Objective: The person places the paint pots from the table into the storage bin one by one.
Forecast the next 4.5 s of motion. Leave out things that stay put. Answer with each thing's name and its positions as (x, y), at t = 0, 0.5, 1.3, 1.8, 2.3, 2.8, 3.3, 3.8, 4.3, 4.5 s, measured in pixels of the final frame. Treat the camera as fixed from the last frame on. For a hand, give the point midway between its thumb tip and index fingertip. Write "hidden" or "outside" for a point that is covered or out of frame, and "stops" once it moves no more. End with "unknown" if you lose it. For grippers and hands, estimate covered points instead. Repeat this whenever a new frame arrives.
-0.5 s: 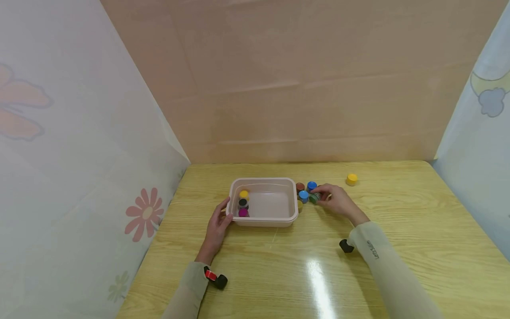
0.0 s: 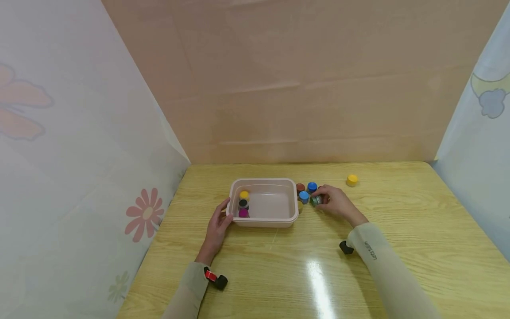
green paint pot: (316, 200) (318, 199) (313, 189) (311, 188) (297, 188) (282, 187) (268, 190) (255, 191) (255, 195) (256, 196)
right hand: (319, 204) (319, 203) (316, 191) (313, 188) (301, 188) (286, 188) (272, 190) (260, 192) (258, 197) (258, 198)

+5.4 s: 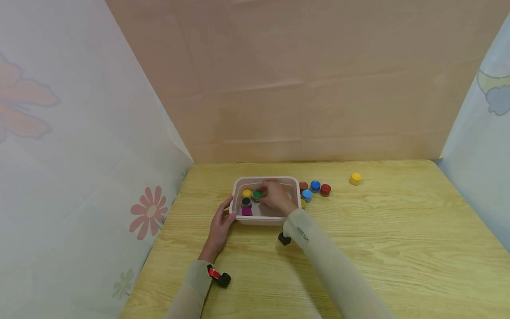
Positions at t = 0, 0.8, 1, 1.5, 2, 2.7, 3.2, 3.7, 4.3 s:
right hand: (262, 197) (261, 197) (262, 196) (280, 187) (314, 177) (332, 184) (330, 187) stops

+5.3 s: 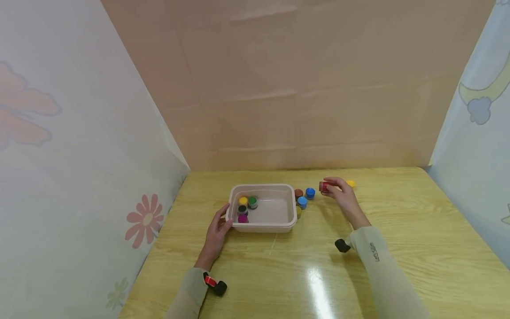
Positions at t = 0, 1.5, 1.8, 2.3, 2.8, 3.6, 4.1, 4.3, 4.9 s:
red paint pot: (324, 187) (323, 185) (323, 185) (323, 185) (320, 185) (301, 185) (284, 187) (277, 190) (263, 197)
right hand: (331, 183) (328, 183) (329, 182) (328, 182) (324, 182) (304, 182) (288, 187) (281, 190) (265, 198)

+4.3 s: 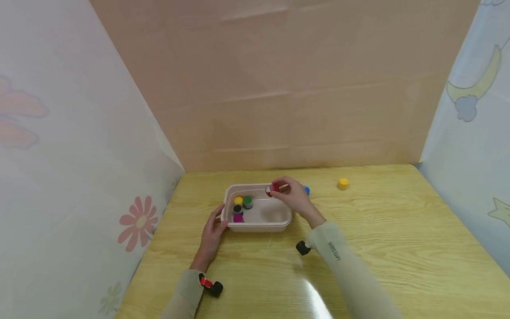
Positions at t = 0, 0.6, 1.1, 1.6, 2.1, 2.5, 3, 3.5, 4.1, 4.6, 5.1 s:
red paint pot: (272, 190) (258, 196) (251, 204) (249, 207) (249, 208) stops
right hand: (275, 189) (260, 198) (253, 206) (250, 210) (250, 212) (250, 212) (250, 212) (250, 211) (276, 185) (309, 183) (307, 193)

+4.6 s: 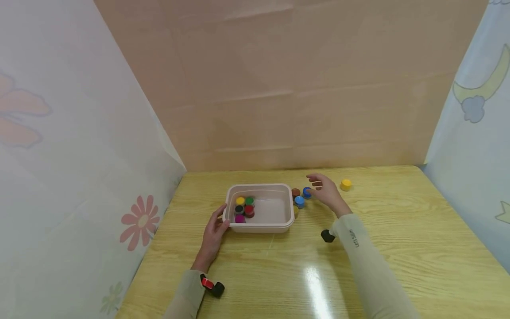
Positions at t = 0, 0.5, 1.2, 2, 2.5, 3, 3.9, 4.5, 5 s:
dark blue paint pot: (307, 192) (307, 192) (308, 192) (311, 181) (311, 179) (311, 178) (306, 180) (303, 179) (295, 181)
right hand: (312, 184) (310, 194) (311, 195) (315, 181) (316, 180) (317, 178) (313, 176) (311, 176) (303, 177)

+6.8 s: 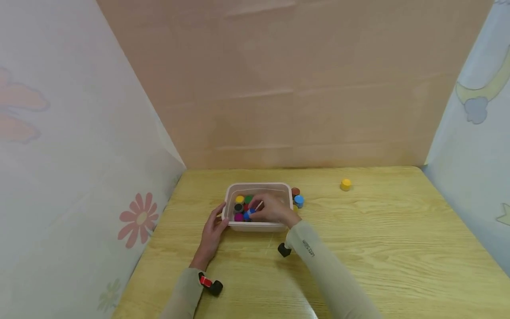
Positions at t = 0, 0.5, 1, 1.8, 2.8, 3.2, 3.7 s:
right hand: (252, 215) (252, 218) (252, 219) (299, 179) (304, 203) stops

